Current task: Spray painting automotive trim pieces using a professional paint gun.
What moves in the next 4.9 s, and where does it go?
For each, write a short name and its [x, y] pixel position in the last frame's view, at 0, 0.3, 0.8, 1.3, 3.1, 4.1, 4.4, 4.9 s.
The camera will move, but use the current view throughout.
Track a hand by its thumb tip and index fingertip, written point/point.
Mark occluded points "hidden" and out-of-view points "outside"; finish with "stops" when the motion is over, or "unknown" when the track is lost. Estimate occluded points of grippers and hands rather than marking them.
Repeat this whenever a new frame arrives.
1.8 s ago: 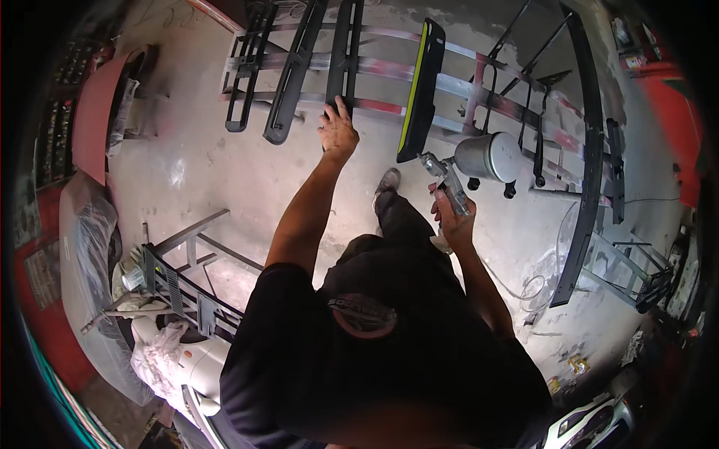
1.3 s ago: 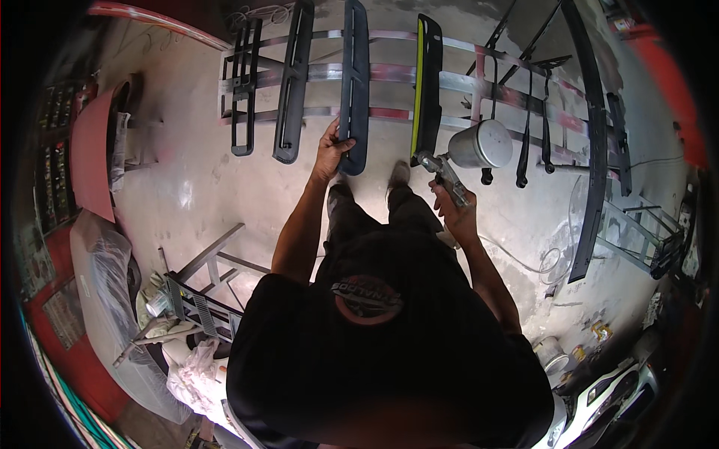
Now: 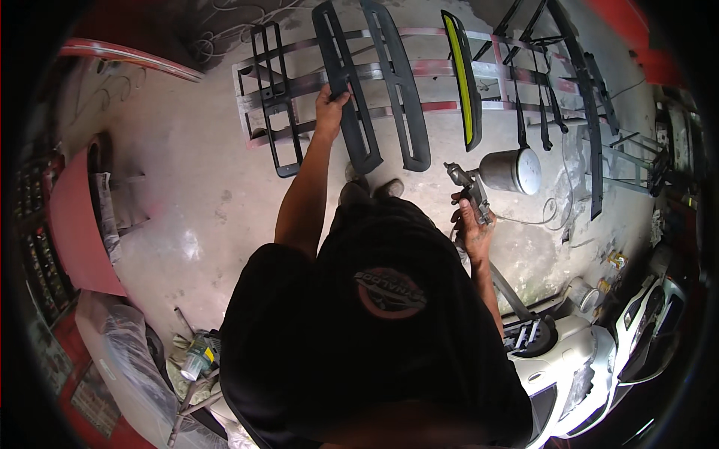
metal paint spray gun with cup: [481, 185] [482, 186] [488, 195] [484, 195] [539, 233] [596, 227] [582, 196] [591, 201]
air hose: [528, 222] [530, 225] [532, 229] hidden [572, 258] [560, 229] [555, 220] [573, 207]
left hand: [346, 92]/[346, 83] [331, 93]/[325, 83] [284, 118]/[261, 95] [275, 102]/[272, 94] [471, 154]/[475, 151] [609, 226]/[615, 225] [656, 278]/[662, 262] [638, 185]/[646, 186]
right hand: [462, 198]/[457, 198] [469, 202]/[460, 202] [474, 210]/[466, 210] [469, 212]/[460, 213] [526, 239]/[518, 239] [580, 221]/[572, 217] [570, 206]/[564, 204] [585, 206]/[578, 207]

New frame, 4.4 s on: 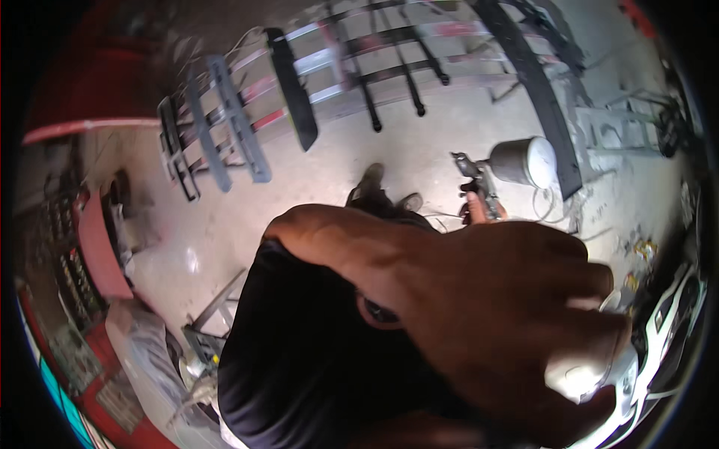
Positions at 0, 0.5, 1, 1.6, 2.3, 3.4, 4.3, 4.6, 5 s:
metal paint spray gun with cup: [492, 174] [529, 179] [574, 166] [583, 153] [582, 148] [577, 143] [570, 153] [570, 150] [577, 161]
black open grille frame: [556, 34] [556, 34] [533, 26] [536, 31] [540, 27] [542, 34] stops
long gray Nissan panel: [537, 84] [537, 84] [537, 84] [537, 84] [537, 84] [525, 9] [490, 20] [494, 27] [496, 26]
air hose: [440, 218] [486, 194] [539, 130] [555, 118] [547, 112] [541, 114] [537, 118] [544, 119] [535, 133]
left hand: [560, 375]/[590, 332] [579, 125]/[599, 121] [528, 41]/[547, 36] [539, 30]/[543, 35] [533, 50]/[550, 46] [497, 31]/[507, 37] [496, 49]/[486, 41] [494, 41]/[491, 33] [497, 39]/[503, 33]
right hand: [465, 193]/[461, 192] [509, 188]/[504, 191] [562, 161]/[551, 167] [574, 144]/[564, 153] [572, 139]/[562, 149] [567, 139]/[559, 145] [561, 152]/[553, 158] [561, 148]/[553, 156] [564, 157]/[556, 163]

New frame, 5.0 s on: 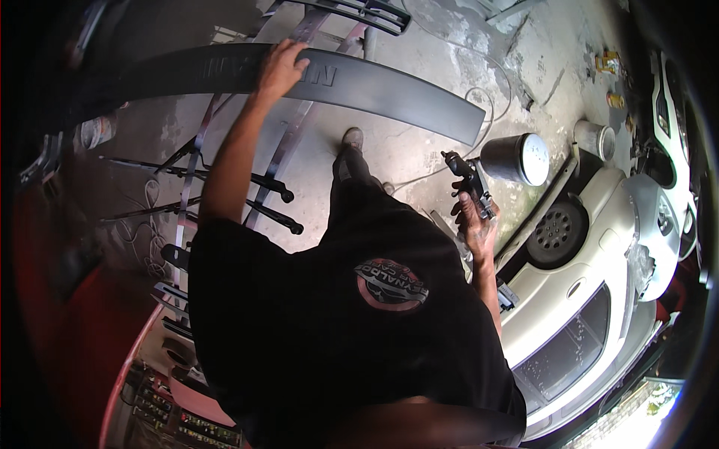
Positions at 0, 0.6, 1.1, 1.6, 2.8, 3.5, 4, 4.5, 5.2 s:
metal paint spray gun with cup: [481, 174] [480, 196] [402, 259] [297, 317] [219, 339] [244, 335] [261, 340] [223, 334] [182, 317]
long gray Nissan panel: [286, 72] [247, 85] stops
air hose: [416, 180] [433, 250] [419, 285] [361, 316] [305, 318] [324, 315] [334, 312] [316, 308] [277, 316]
left hand: [307, 62]/[306, 47] [411, 241]/[411, 232] [404, 271]/[402, 259] [359, 299]/[359, 288] [332, 321]/[329, 308] [325, 317]/[321, 307] [332, 314]/[331, 305] [346, 314]/[343, 305] [301, 308]/[285, 299]
right hand: [461, 192]/[457, 191] [462, 218]/[458, 216] [399, 282]/[406, 272] [313, 331]/[323, 320] [233, 348]/[233, 335] [259, 345]/[260, 334] [275, 347]/[277, 337] [239, 345]/[240, 332] [195, 327]/[203, 315]

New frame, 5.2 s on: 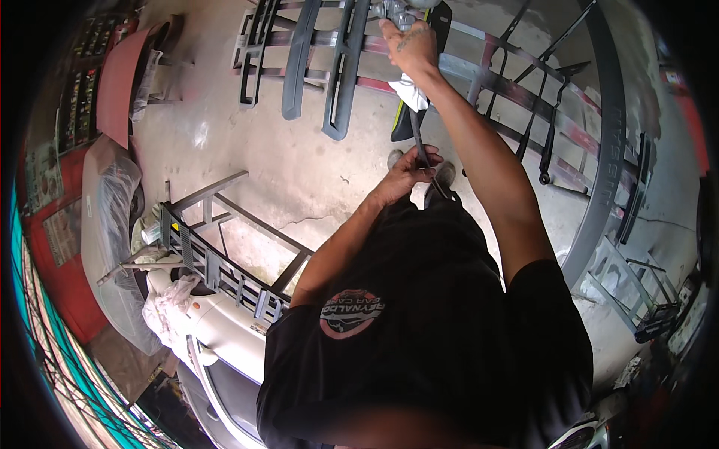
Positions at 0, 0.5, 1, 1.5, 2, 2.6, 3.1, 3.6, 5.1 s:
metal paint spray gun with cup: [399, 11] [386, 38] outside [365, 58] [340, 27] [255, 55] [267, 55] [317, 64] outside
air hose: [420, 146] [422, 162] [421, 125] [429, 178] [386, 163] [314, 156] [332, 160] [375, 176] [245, 105]
left hand: [432, 175]/[438, 154] [427, 198]/[434, 191] [425, 173]/[432, 155] [432, 214]/[438, 205] [390, 195]/[397, 190] [342, 191]/[348, 191] [353, 191]/[359, 188] [364, 198]/[371, 193] [253, 142]/[259, 144]
right hand: [381, 26]/[393, 41] [366, 55]/[382, 72] outside/[394, 13] [355, 83]/[373, 95] [320, 57]/[335, 68] [246, 77]/[259, 73] [258, 81]/[272, 76] [309, 87]/[322, 82] [244, 6]/[262, 6]

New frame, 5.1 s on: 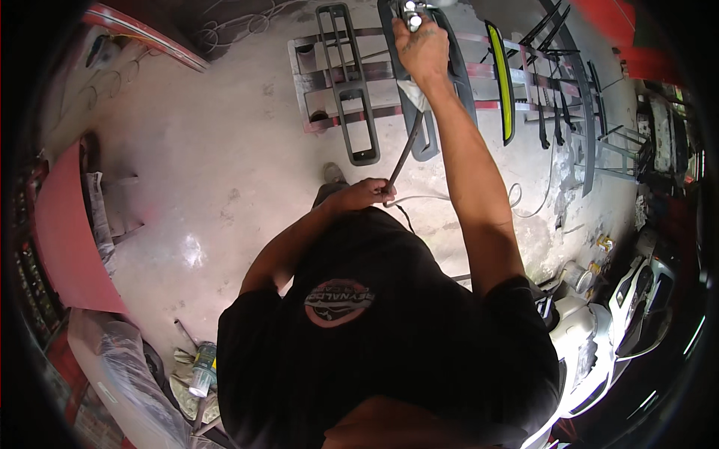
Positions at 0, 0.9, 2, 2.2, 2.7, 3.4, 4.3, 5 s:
metal paint spray gun with cup: [411, 13] [445, 203] [474, 218] [476, 219] [471, 211] [518, 113] [488, 102] [490, 78]
gray slotted vent trim: [407, 88] [403, 71] [406, 74] [395, 72] [395, 80] [411, 91] stops
air hose: [404, 155] [373, 210] [426, 241] [437, 245] [443, 262] [489, 211] [493, 193] [506, 171]
left hand: [391, 200]/[393, 200] [411, 97]/[418, 96] [406, 47]/[399, 42] [387, 54]/[377, 49] [386, 64]/[376, 54] [474, 215]/[480, 200] [469, 216]/[464, 211] [482, 205]/[481, 200]
right hand: [396, 23]/[413, 27] [414, 201]/[408, 211] [450, 224]/[443, 233] [456, 230]/[451, 233] [456, 229]/[454, 229] [503, 129]/[499, 122] [489, 120]/[483, 115] [495, 99]/[485, 91]

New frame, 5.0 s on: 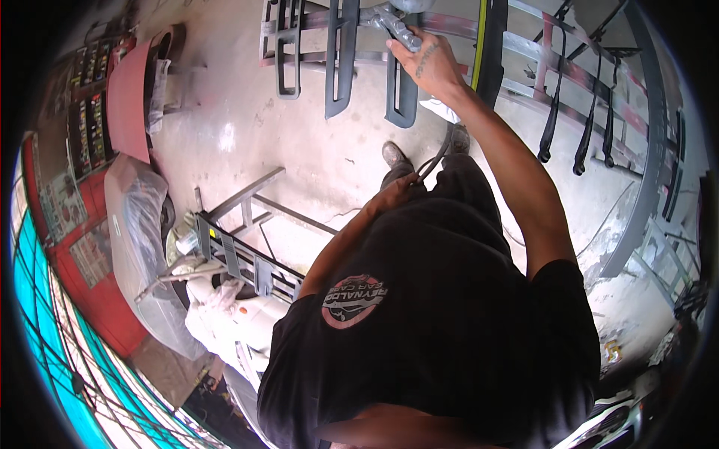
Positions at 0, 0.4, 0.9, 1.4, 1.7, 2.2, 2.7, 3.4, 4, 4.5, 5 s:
metal paint spray gun with cup: [397, 20] [392, 96] outside outside outside outside outside outside outside outside [295, 49]
air hose: [438, 155] [439, 162] [463, 132] [461, 107] [457, 96] [465, 89] [477, 105] [449, 85] [431, 93] [435, 79] [437, 120]
left hand: [417, 189]/[423, 185] [436, 203]/[447, 187] [442, 180]/[444, 173] [449, 170]/[449, 165] [448, 168]/[446, 151] [458, 168]/[451, 148] [449, 172]/[449, 170] [447, 163]/[448, 155] [435, 166]/[435, 161] [437, 162]/[438, 155] [426, 179]/[427, 173]
right hand: [388, 44]/[399, 38] [401, 122]/[405, 113] [406, 12]/[413, 15] outside outside outside outside/[394, 3] outside [296, 14]/[307, 7] [304, 1]/outside [304, 67]/[309, 60]

